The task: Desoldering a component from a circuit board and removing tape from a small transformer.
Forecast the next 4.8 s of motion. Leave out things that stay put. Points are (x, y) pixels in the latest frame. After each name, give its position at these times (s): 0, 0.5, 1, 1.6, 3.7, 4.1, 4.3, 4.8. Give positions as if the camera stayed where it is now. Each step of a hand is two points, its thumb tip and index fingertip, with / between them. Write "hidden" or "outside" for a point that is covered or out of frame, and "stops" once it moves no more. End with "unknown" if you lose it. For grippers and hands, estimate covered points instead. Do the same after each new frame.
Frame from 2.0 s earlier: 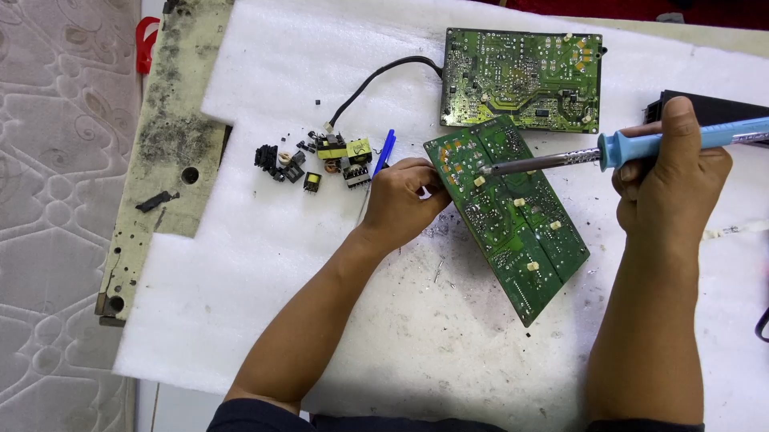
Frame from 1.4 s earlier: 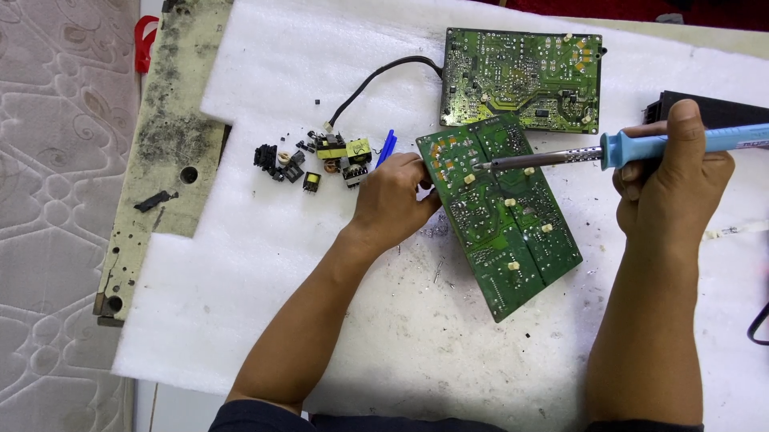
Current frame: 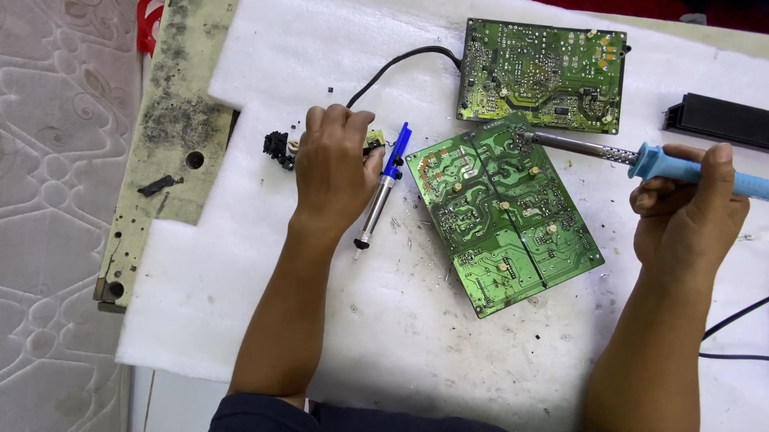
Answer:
green circuit board with black line: (505, 216) (512, 214) (527, 214) (660, 178) (680, 24) (542, 100) stops
blue soldering iron: (651, 162) (678, 159) (740, 158) outside outside outside outside outside
left hand: (381, 151)/(370, 121) (439, 243)/(455, 170) (495, 237)/(485, 228) (651, 104)/(654, 117) (650, 8)/(625, 42) (539, 157)/(527, 175) (566, 205)/(512, 181) (450, 171)/(513, 152)
right hand: (723, 147)/(669, 152) (755, 151)/(690, 151) outside/(760, 152) outside outside outside outside outside

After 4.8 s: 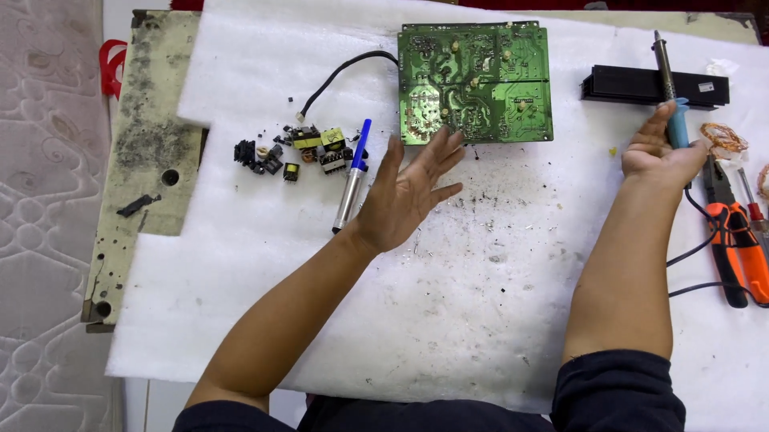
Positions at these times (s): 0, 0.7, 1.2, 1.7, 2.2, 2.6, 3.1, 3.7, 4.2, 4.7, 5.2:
small yellow-taped transformer: (291, 172) (291, 172) (291, 172) hidden hidden hidden (289, 169) (290, 158) (375, 167) (460, 159) (443, 161)
bunch of larger yellow transformers: (323, 145) (323, 145) (323, 145) (323, 145) (323, 145) (323, 145) (301, 147) (304, 139) (418, 171) (473, 190) (467, 185)
left hand: (392, 138)/(449, 124) (449, 151)/(497, 155) (464, 177)/(507, 150) (327, 164)/(318, 149) (332, 171)/(322, 152) (317, 161)/(308, 140) (287, 172)/(273, 145) (289, 167)/(280, 143) (375, 178)/(372, 151) (453, 165)/(463, 143) (435, 164)/(440, 136)
right hand: (707, 137)/(670, 105) (686, 113)/(651, 106) (506, 131)/(480, 62) (472, 129)/(482, 101) (453, 144)/(458, 120) (361, 218)/(327, 205) (304, 178)/(281, 125) (308, 156)/(290, 121) (417, 183)/(397, 147) (478, 180)/(477, 138) (441, 183)/(451, 143)

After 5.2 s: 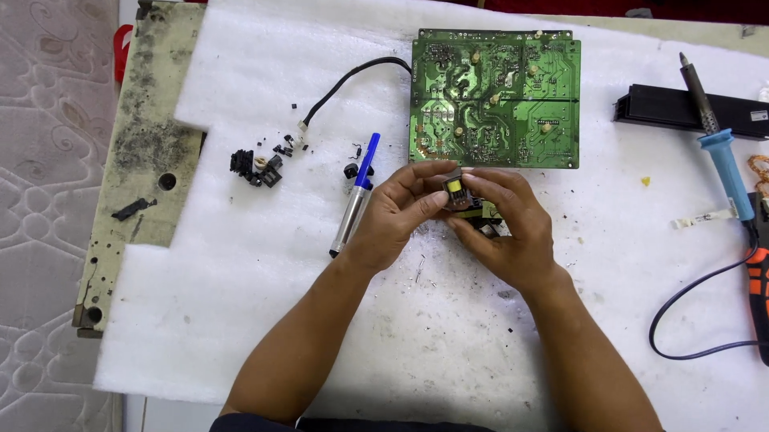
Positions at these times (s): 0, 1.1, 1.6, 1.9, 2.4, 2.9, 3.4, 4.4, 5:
small yellow-taped transformer: (455, 188) (457, 197) (457, 195) (458, 194) (460, 193) (465, 194) (345, 134) (429, 191) (441, 175)
bunch of larger yellow transformers: (483, 216) (483, 216) (483, 216) (483, 216) (483, 216) (483, 216) (462, 224) (472, 221) (472, 221)
left hand: (445, 195)/(453, 162) (452, 194)/(456, 181) (454, 199)/(451, 186) (459, 201)/(452, 190) (455, 194)/(456, 182) (461, 206)/(458, 183) (348, 138)/(349, 113) (427, 171)/(446, 164) (439, 176)/(458, 150)
right hand: (451, 216)/(464, 175) (457, 214)/(470, 179) (471, 201)/(477, 197) (469, 199)/(479, 199) (477, 196)/(482, 191) (480, 195)/(483, 177) (442, 213)/(443, 193) unknown

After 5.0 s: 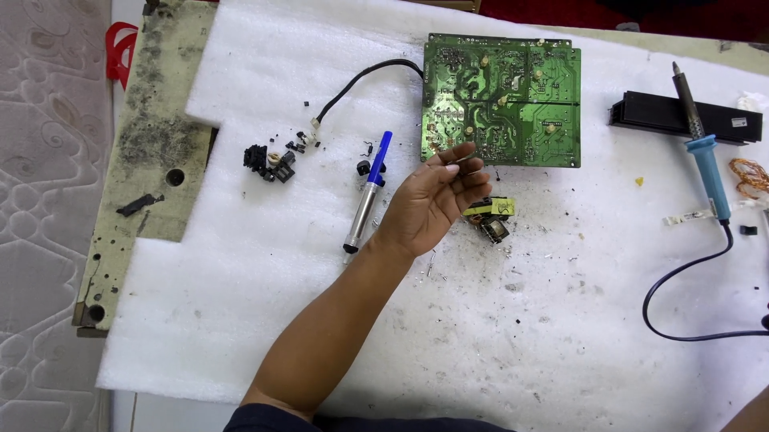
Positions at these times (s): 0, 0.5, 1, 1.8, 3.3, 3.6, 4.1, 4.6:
small yellow-taped transformer: (459, 167) (464, 174) (489, 197) (494, 209) (428, 185) (425, 180) (426, 182) (406, 167)
orange-handled pliers: hidden (661, 247) (637, 248) (637, 248) (613, 232) (504, 245) (471, 239) (591, 223)
left hand: (454, 170)/(471, 145) (457, 169)/(478, 134) (485, 194)/(485, 153) (491, 204)/(515, 166) (421, 147)/(452, 134) (411, 142)/(445, 129) (403, 145)/(438, 131) (401, 147)/(416, 131)

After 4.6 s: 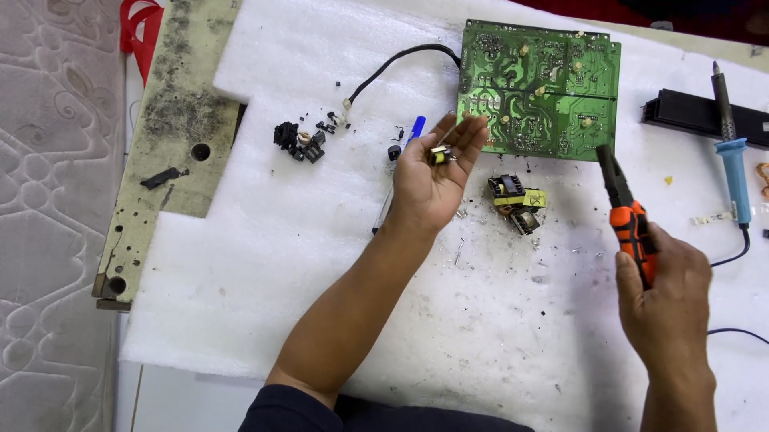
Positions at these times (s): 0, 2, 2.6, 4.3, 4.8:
small yellow-taped transformer: (440, 155) (533, 175) (520, 163) (463, 113) (462, 96)
orange-handled pliers: (628, 222) (653, 237) stops
left hand: (436, 134)/(455, 118) (523, 172)/(535, 157) (511, 163)/(515, 150) (461, 114)/(456, 106) (462, 95)/(455, 87)

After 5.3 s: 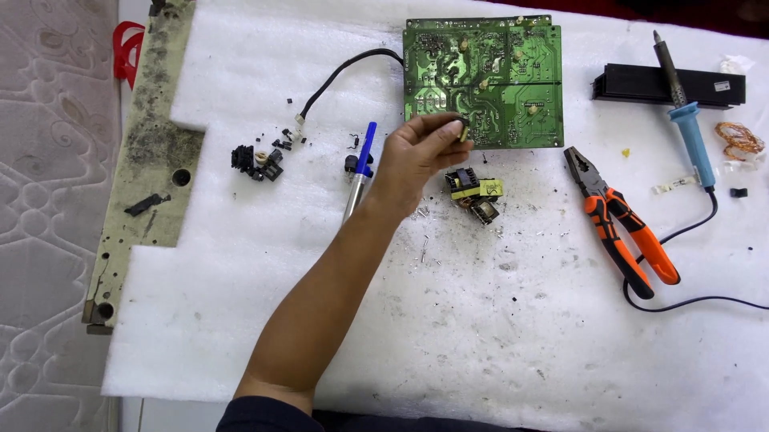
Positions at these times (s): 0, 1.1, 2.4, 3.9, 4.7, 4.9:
small yellow-taped transformer: (463, 130) (480, 147) (482, 149) (490, 151) stops
clear-handled screwdriver: hidden (500, 201) (498, 202) (521, 245) stops
left hand: (453, 125)/(455, 118) (473, 145)/(479, 132) (476, 152)/(477, 138) (488, 160)/(479, 139) stops

